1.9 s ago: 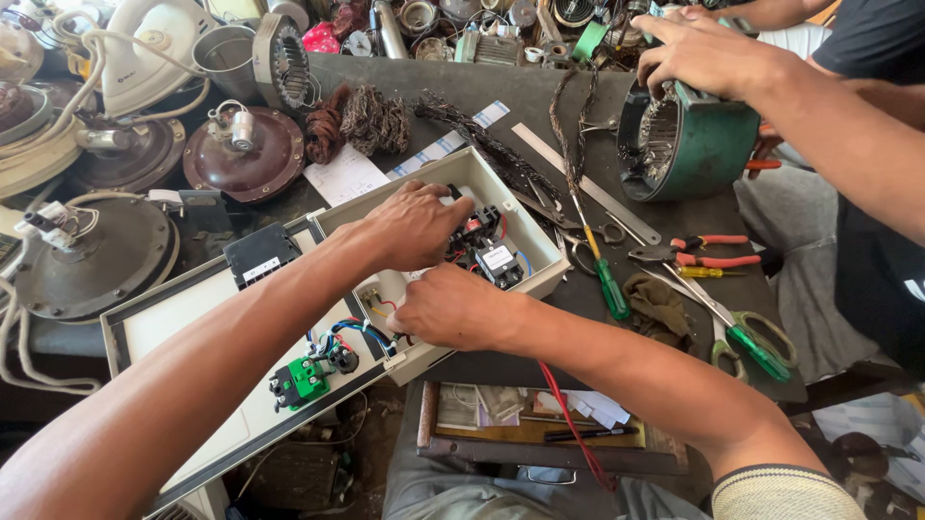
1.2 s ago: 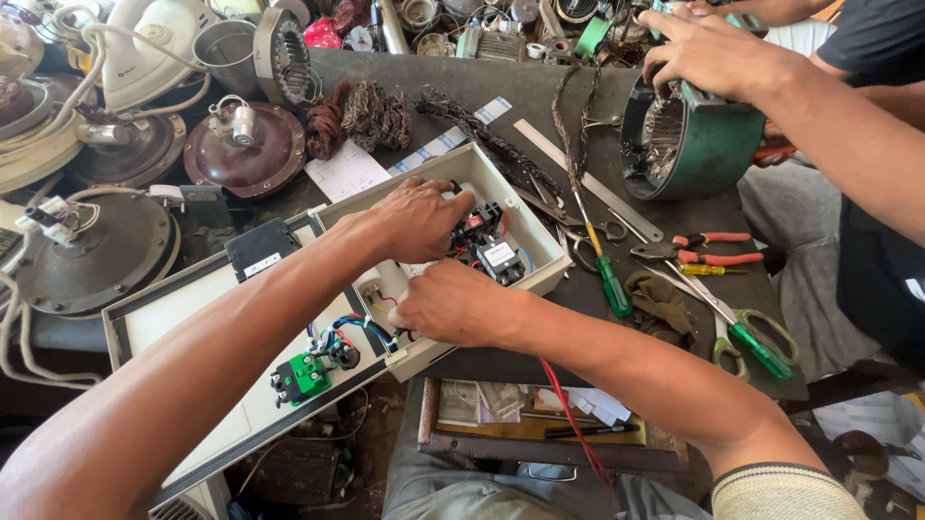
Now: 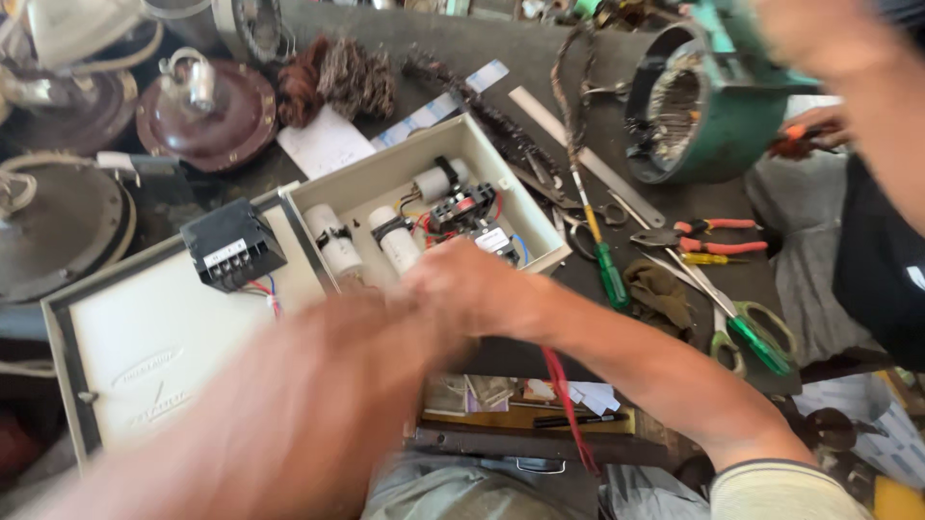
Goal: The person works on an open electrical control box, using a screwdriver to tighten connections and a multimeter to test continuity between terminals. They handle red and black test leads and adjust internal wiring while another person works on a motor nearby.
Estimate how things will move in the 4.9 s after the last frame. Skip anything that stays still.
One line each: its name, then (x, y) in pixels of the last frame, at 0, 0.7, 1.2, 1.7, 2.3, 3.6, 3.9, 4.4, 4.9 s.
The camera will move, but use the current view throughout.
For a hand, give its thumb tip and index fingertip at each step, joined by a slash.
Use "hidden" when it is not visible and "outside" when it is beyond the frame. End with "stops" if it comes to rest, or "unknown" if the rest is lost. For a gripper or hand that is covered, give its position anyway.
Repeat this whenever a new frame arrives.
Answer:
red test lead wires: (564, 402) (574, 335) (588, 319) (568, 127) (689, 63) (604, 285) (602, 278) (613, 281) (617, 289)
left hand: (367, 395)/(417, 348) (589, 481)/(602, 416) (630, 423)/(623, 398) (644, 294)/(634, 273) (436, 298)/(469, 292) (434, 352)/(461, 351) (436, 353)/(462, 354) (438, 353)/(461, 353) (445, 359)/(464, 360)
right hand: (414, 321)/(411, 306) (602, 343)/(606, 326) (624, 357)/(623, 336) (610, 191)/(586, 184) outside (569, 229)/(552, 217) (562, 223)/(546, 214) (557, 244)/(542, 240) (543, 242)/(533, 249)

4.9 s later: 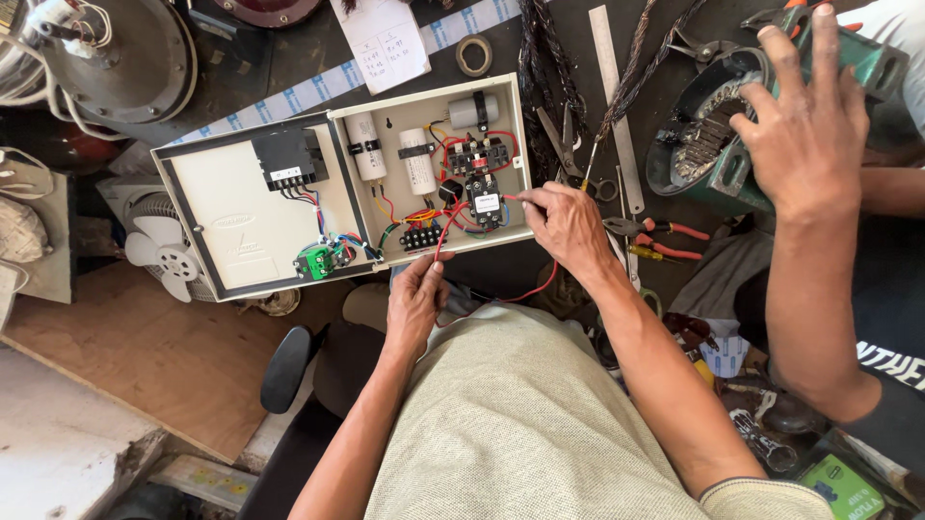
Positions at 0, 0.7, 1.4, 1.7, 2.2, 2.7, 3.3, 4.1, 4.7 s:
red test lead wires: (520, 298) (523, 297) (522, 300) (522, 299) (521, 298) (523, 285) (513, 263) (512, 259) (513, 268)
left hand: (440, 263)/(453, 256) (442, 265)/(453, 256) (451, 268)/(461, 269) (454, 267)/(464, 269) (459, 269)/(471, 267) (453, 270)/(466, 268) (444, 266)/(456, 266) stops
right hand: (528, 204)/(524, 198) (529, 207)/(524, 199) (526, 209)/(523, 198) (527, 207)/(523, 199) (528, 207)/(524, 197) (529, 202)/(524, 192) (539, 226)/(532, 205) (524, 223)/(517, 202) (525, 219)/(517, 204)

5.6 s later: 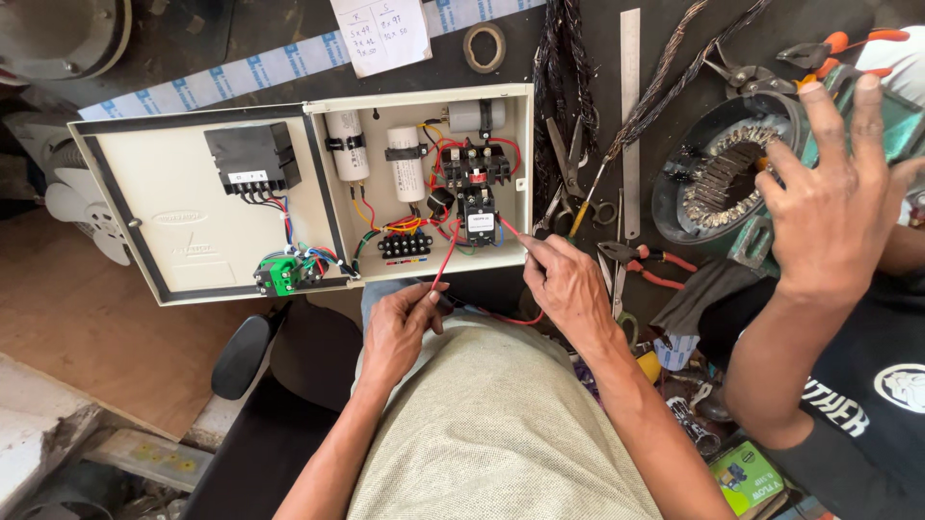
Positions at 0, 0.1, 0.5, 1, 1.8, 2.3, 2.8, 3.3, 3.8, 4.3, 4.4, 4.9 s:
left hand: (435, 291)/(445, 287) (433, 291)/(443, 288) (434, 293)/(444, 290) (433, 294)/(444, 289) (434, 295)/(443, 291) (436, 297)/(446, 294) (441, 304)/(451, 301) stops

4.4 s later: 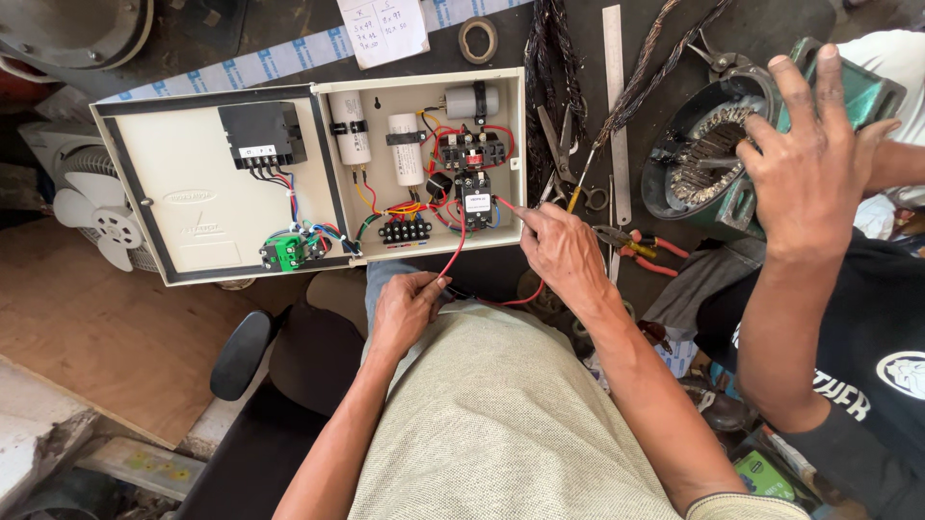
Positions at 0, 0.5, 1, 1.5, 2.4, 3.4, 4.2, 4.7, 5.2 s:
left hand: (444, 278)/(448, 283) (443, 280)/(447, 283) (445, 280)/(447, 283) (443, 291)/(451, 288) (424, 288)/(440, 284) (430, 261)/(439, 259) (429, 266)/(439, 266) (428, 288)/(441, 298) (440, 277)/(444, 283)
right hand: (528, 229)/(518, 209) (529, 228)/(520, 208) (529, 228)/(520, 210) (534, 238)/(524, 216) (536, 248)/(527, 222) (537, 223)/(529, 204) (523, 216)/(515, 201) (542, 241)/(535, 218) (528, 258)/(522, 236)

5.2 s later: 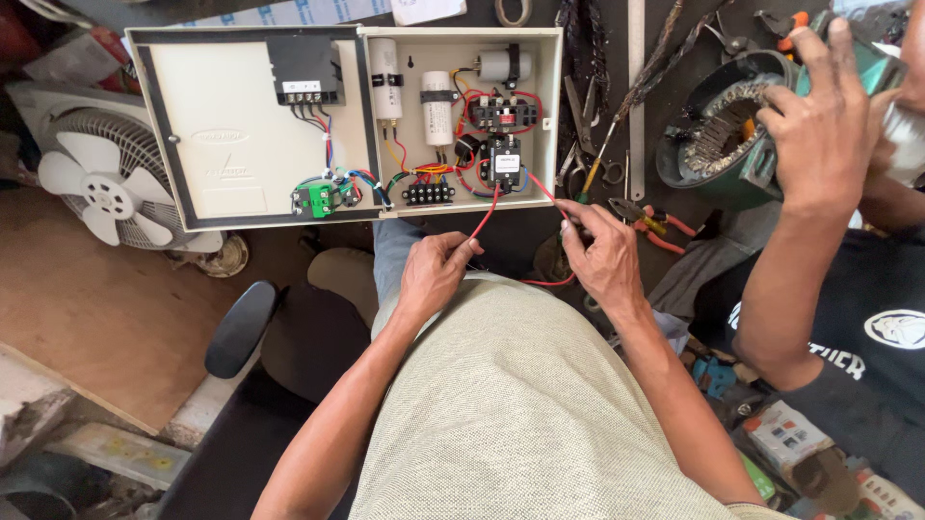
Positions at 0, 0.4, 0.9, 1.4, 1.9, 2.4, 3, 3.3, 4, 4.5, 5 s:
red test lead wires: (535, 283) (543, 286) (539, 282) (538, 280) (526, 267) (524, 266) (526, 268) (527, 268) (529, 268) (529, 271) (531, 256)
left hand: (474, 241)/(474, 250) (475, 241)/(473, 247) (475, 242)/(474, 248) (476, 243)/(474, 249) (477, 243)/(476, 250) (475, 242)/(474, 250) (475, 241)/(474, 250) (474, 241)/(473, 249) (474, 240)/(473, 250) (484, 251)/(487, 265) (516, 257)/(528, 268)
right hand: (565, 222)/(560, 201) (558, 227)/(553, 208) (543, 217)/(538, 201) (550, 217)/(544, 200) (534, 168)/(527, 154) (532, 168)/(525, 153) (547, 168)/(540, 155) (547, 169)/(541, 155) (549, 176)/(543, 159) (571, 185)/(564, 163) (550, 232)/(557, 226)

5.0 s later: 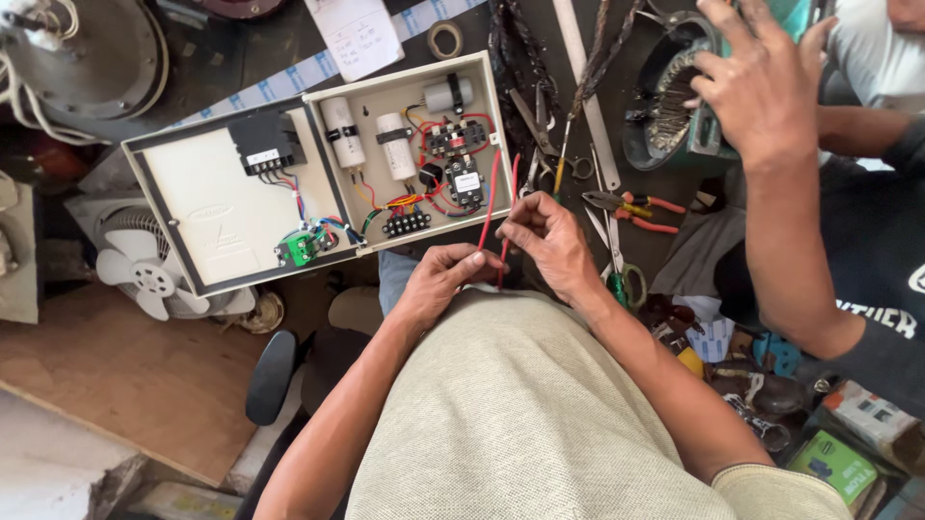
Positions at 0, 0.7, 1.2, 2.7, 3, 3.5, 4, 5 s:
red test lead wires: (496, 253) (477, 253) (463, 240) (427, 233) (420, 229) (421, 235) (444, 219) (537, 246)
green-handled screwdriver with yellow sleeve: (558, 185) (558, 185) (558, 185) (558, 185) (558, 185) (558, 185) (558, 185) (673, 258)
left hand: (482, 257)/(499, 265) (454, 245)/(472, 264) (448, 244)/(469, 253) (415, 239)/(438, 247) (407, 238)/(430, 246) (411, 239)/(433, 246) (431, 228)/(450, 246) (545, 217)/(535, 156)
right hand: (505, 226)/(513, 220) (488, 228)/(498, 217) (512, 229)/(514, 224) (630, 278)/(655, 256) (614, 267)/(629, 243) (600, 257)/(607, 234) (593, 258)/(595, 240) (677, 284)/(697, 267)

